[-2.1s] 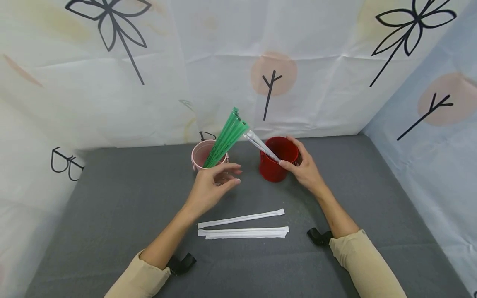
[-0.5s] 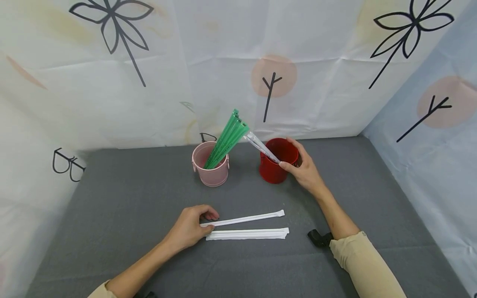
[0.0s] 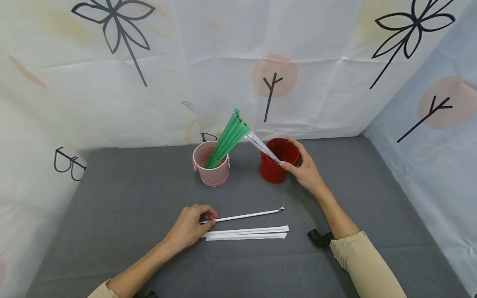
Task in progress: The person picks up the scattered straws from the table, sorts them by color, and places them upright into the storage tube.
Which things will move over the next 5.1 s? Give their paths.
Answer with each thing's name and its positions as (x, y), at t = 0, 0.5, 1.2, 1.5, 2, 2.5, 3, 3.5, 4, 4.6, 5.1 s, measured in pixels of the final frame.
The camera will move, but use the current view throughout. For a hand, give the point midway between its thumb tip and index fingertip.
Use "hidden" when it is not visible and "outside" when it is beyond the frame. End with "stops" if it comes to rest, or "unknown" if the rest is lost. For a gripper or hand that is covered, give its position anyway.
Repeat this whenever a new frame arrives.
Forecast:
white paper-wrapped straw: (242, 216) (237, 208) (232, 204) (232, 194) (230, 174) (232, 155) (245, 155) (250, 151) (260, 146) stops
left hand: (214, 222) (210, 213) (207, 201) (204, 193) (201, 175) (206, 157) (222, 154) (229, 149) (244, 142) (253, 137) (253, 143)

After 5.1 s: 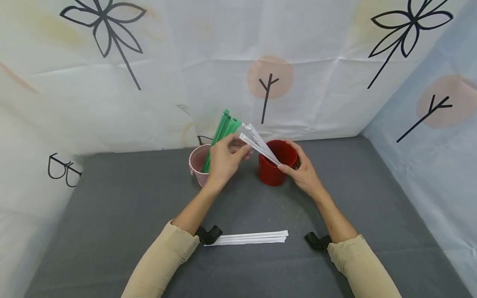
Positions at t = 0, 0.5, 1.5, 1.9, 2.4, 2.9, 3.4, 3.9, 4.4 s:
left hand: (249, 146) (245, 160) (228, 204) (221, 220) (215, 236) (213, 240) (213, 240) (213, 235) (211, 217)

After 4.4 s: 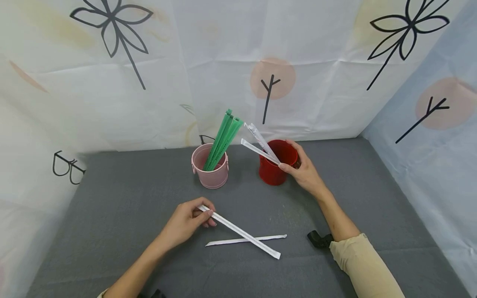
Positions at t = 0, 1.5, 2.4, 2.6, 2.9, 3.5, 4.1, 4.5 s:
white paper-wrapped straw: (239, 231) (237, 152) (258, 151) (259, 149) stops
left hand: (213, 215) (211, 153) (240, 146) (245, 143) (252, 141) (254, 155) (250, 169) (245, 183)

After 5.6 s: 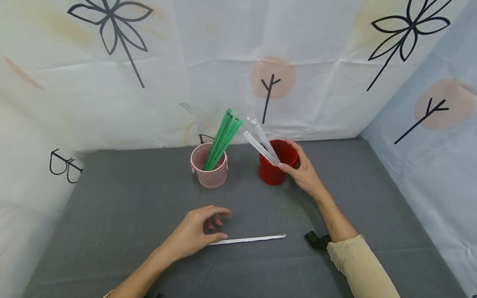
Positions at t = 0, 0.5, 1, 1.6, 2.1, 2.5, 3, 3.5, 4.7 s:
white paper-wrapped straw: (246, 240) (246, 240) (245, 239) (243, 237) (235, 220) (228, 195) (230, 172) (236, 154) (256, 150)
left hand: (227, 227) (220, 246) (217, 246) (215, 236) (211, 220) (204, 197) (205, 175) (215, 157) (242, 147)

